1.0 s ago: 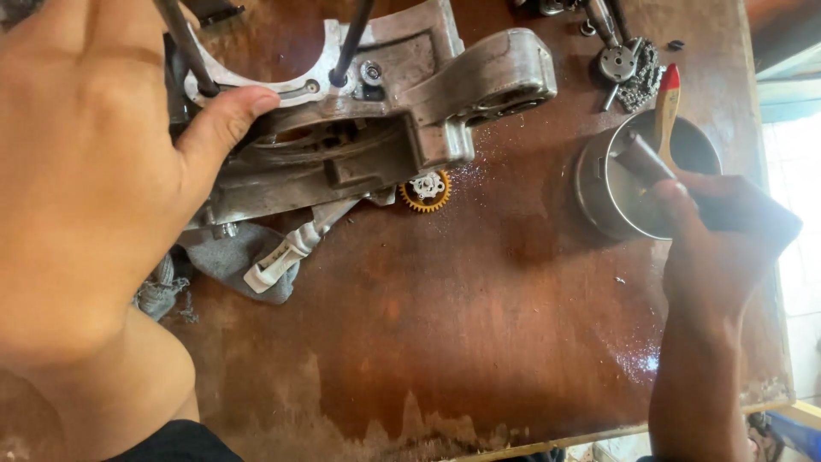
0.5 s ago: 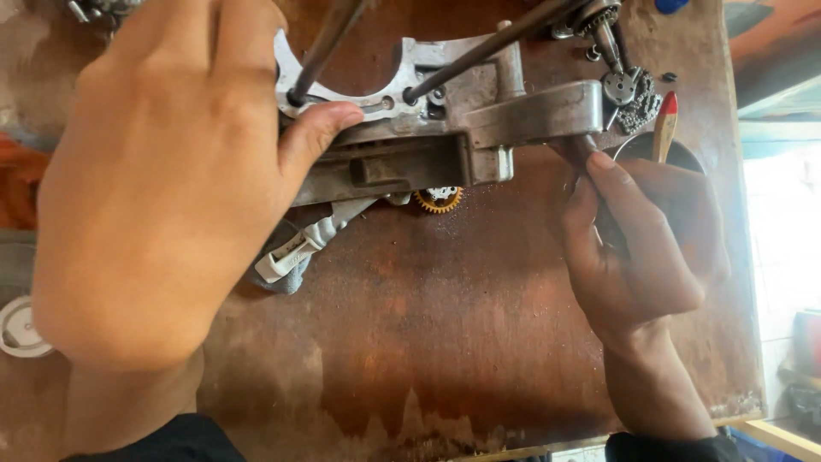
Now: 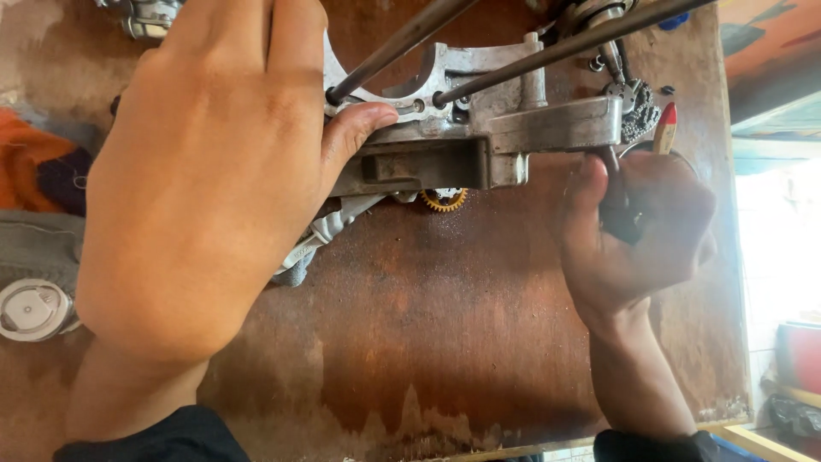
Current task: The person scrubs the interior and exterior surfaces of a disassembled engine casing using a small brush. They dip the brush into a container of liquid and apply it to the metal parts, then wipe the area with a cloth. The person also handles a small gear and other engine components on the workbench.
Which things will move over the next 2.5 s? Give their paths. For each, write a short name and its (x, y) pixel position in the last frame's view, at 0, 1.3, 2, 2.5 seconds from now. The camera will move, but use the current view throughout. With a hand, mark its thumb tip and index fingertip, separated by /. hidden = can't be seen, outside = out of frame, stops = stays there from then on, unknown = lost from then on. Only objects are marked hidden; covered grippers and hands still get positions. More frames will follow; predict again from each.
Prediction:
aluminum engine casing with long studs: (426, 137) (413, 126) (421, 124) (412, 125)
small dark piece of sandpaper: (613, 182) (556, 176) (552, 176) hidden
left hand: (393, 112)/outside (370, 106)/outside (376, 120)/(256, 22) (350, 107)/(253, 23)
right hand: (598, 159)/(620, 152) (553, 190)/(577, 133) (568, 180)/(594, 112) (562, 163)/(574, 85)

